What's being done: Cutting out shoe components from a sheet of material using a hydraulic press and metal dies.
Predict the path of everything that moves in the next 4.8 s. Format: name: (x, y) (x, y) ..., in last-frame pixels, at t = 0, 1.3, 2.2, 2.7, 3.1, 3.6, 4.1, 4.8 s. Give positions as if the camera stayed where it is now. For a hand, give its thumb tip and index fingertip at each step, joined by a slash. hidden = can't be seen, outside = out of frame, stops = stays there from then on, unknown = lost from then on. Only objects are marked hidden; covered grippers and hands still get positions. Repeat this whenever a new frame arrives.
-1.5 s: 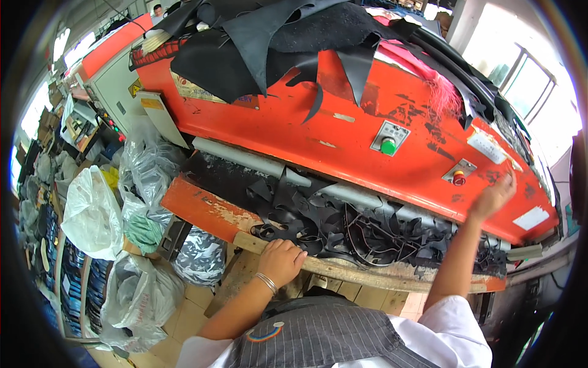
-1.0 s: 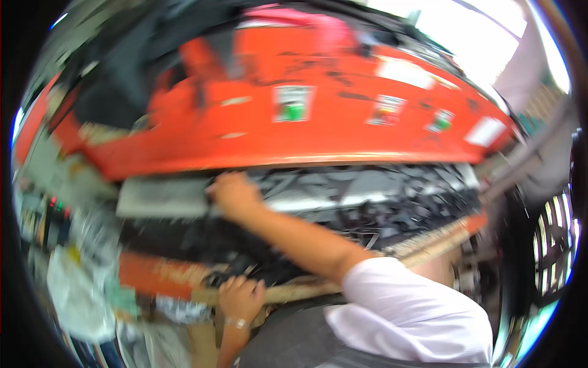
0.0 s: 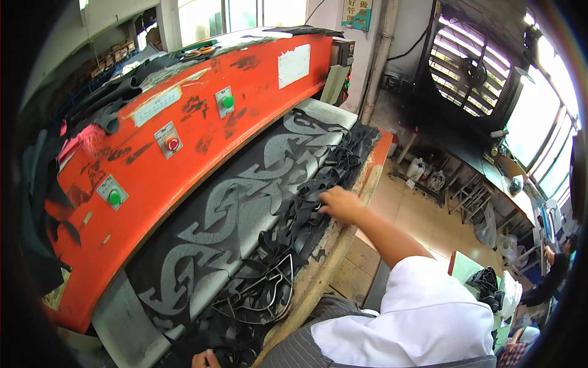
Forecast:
black leather sheet: (230, 207) (242, 201) (233, 226) (236, 218) (239, 215) (246, 222) stops
small metal cutting die: hidden (310, 144) hidden hidden hidden (375, 173) (375, 173) hidden
left hand: (209, 350)/(208, 351) (156, 328)/(156, 332) (142, 287)/(142, 301) (155, 315)/(157, 331) (164, 331)/(168, 347) (214, 284)/(198, 284) (250, 330)/(239, 329) (285, 309)/(266, 299)
right hand: (320, 210)/(321, 198) (319, 148)/(321, 142) (297, 126)/(305, 126) (313, 138)/(322, 137) (323, 142)/(332, 143) (340, 129)/(345, 120) (371, 122)/(374, 120) (340, 219)/(330, 210)

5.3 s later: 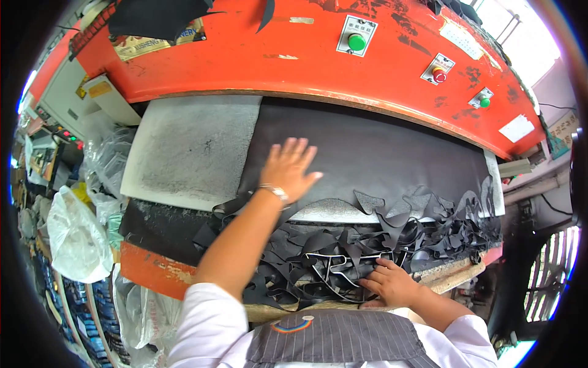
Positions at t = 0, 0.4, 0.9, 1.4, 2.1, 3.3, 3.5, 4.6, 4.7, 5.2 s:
large curved metal cutting die: (345, 271) (354, 270) (304, 180) (294, 165) (297, 165) hidden hidden (305, 178) (287, 177) (302, 148)
sliding press table with white cutting board: (326, 224) (326, 224) (326, 224) (326, 224) (326, 224) (326, 224) (326, 224) (323, 211) (329, 213) (329, 213)
left hand: (318, 174)/(310, 147) (267, 202)/(263, 174) (266, 200)/(257, 170) (254, 176)/(247, 151) (245, 144)/(240, 116) (423, 225)/(410, 228) (427, 200)/(405, 209) (296, 265)/(289, 253) (285, 237)/(281, 216) (266, 197)/(259, 178)
right hand: (366, 304)/(360, 278) (376, 304)/(382, 279) (320, 235)/(327, 191) (306, 204)/(317, 164) (322, 195)/(336, 175) (529, 182)/(532, 180) (526, 175)/(532, 175) (306, 222)/(295, 214) (273, 198)/(267, 191) (332, 108)/(331, 98)

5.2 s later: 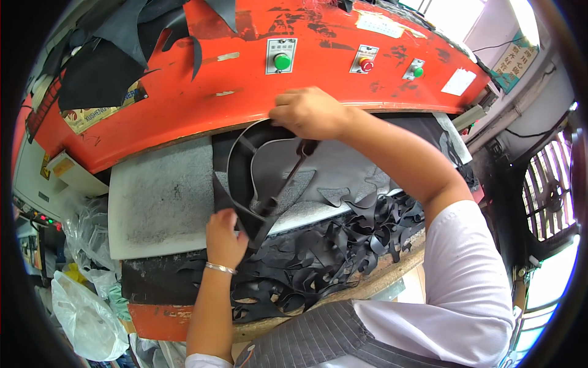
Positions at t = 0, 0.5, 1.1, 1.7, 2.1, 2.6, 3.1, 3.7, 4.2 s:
large curved metal cutting die: (266, 175) (298, 169) (301, 169) (316, 176) (316, 178) (315, 181) (315, 185) (336, 260) (378, 155)
black leather sheet: (331, 166) (331, 166) (331, 166) (331, 166) (331, 166) (331, 166) (344, 174) (347, 157) (347, 157)
sliding press table with white cutting board: (303, 225) (303, 225) (303, 225) (303, 225) (303, 225) (303, 225) (314, 219) (334, 218) (334, 218)
left hand: (250, 228)/(238, 213) (248, 196)/(244, 188) (248, 195)/(245, 189) (269, 180)/(262, 175) (345, 162)/(331, 178) (351, 299)/(344, 300) (354, 291)/(343, 291) (252, 252)/(272, 236) (347, 179)/(362, 166)
right hand: (283, 132)/(279, 123) (320, 154)/(320, 150) (341, 191)/(343, 164) (417, 135)/(424, 123) (465, 109)/(472, 107) (426, 165)/(429, 147) (339, 193)/(343, 154) (346, 233)/(331, 221) (368, 234)/(375, 169)

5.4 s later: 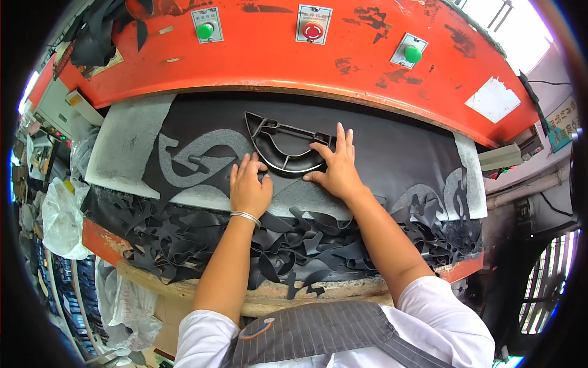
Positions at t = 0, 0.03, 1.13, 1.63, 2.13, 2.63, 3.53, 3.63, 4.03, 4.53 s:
large curved metal cutting die: (287, 145) (289, 145) (274, 181) (274, 181) (274, 181) (280, 147) (326, 134) (329, 133) (331, 133) (327, 140)
black leather sheet: (308, 152) (308, 152) (308, 152) (318, 180) (311, 168) stops
sliding press table with white cutting board: (280, 216) (280, 216) (280, 216) (278, 209) (267, 208) (290, 216) stops
left hand: (265, 178)/(261, 171) (267, 177)/(264, 171) (167, 104)/(162, 120) (268, 308)/(262, 303) (269, 302)/(263, 299) (276, 206)/(272, 185) (266, 147)/(263, 140) (267, 145)/(263, 140) (268, 144)/(265, 140) (272, 145)/(268, 141)
right hand: (309, 180)/(313, 146) (309, 179)/(314, 145) (459, 104)/(483, 107) (291, 317)/(287, 299) (305, 280)/(293, 266) (269, 151)/(267, 149) (356, 149)/(361, 130) (357, 169)/(366, 137) (360, 171)/(369, 140) (361, 172)/(371, 143)

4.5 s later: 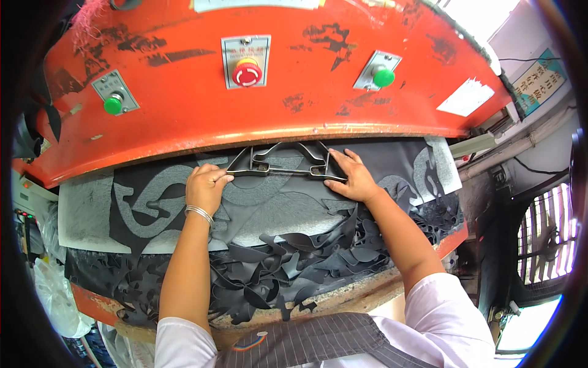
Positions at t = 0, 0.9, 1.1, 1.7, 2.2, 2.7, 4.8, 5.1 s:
large curved metal cutting die: (285, 161) hidden hidden (284, 166) (277, 216) (268, 337) (276, 352) (380, 180)
black leather sheet: (280, 189) (280, 189) (276, 193) (279, 178) (311, 174) stops
sliding press table with white cutting board: (271, 241) (271, 241) (268, 241) (277, 238) (314, 234) stops
left hand: (229, 179)/(224, 174) (255, 319)/(250, 319) (274, 330)/(269, 328) (278, 326)/(273, 320) (203, 284)/(197, 260) (236, 346)/(262, 340) outside (208, 329)/(204, 323)
right hand: (328, 184)/(331, 151) (302, 321)/(302, 297) (294, 337)/(286, 318) (302, 211)/(316, 177) (312, 214)/(308, 187) (293, 336)/(272, 343) (326, 353)/(304, 344) (386, 212)/(380, 187)

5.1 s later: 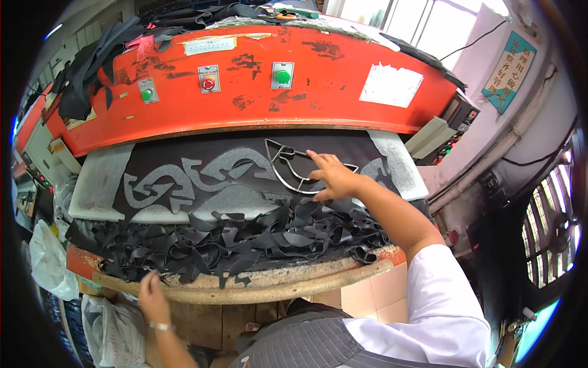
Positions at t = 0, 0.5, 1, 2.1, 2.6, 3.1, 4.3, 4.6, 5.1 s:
large curved metal cutting die: (303, 169) (294, 160) (299, 161) hidden (302, 166) (295, 163) (321, 152) stops
black leather sheet: (257, 175) (257, 175) (257, 175) (255, 208) (259, 193) (274, 188) stops
sliding press table with white cutting board: (243, 221) (243, 221) (243, 221) (250, 232) (273, 218) (290, 215) stops
left hand: (155, 279)/(155, 276) (280, 184)/(275, 177) (283, 185)/(278, 179) (262, 279)/(258, 279) (276, 284)/(272, 281) (290, 203)/(284, 190) (280, 167)/(278, 164) stops
right hand: (316, 201)/(309, 179) (317, 187)/(309, 165) (320, 186)/(321, 159) (304, 293)/(300, 275) (311, 279)/(306, 273) (276, 173)/(274, 172) (357, 169)/(351, 147) (362, 172)/(354, 149) (358, 174)/(352, 151)

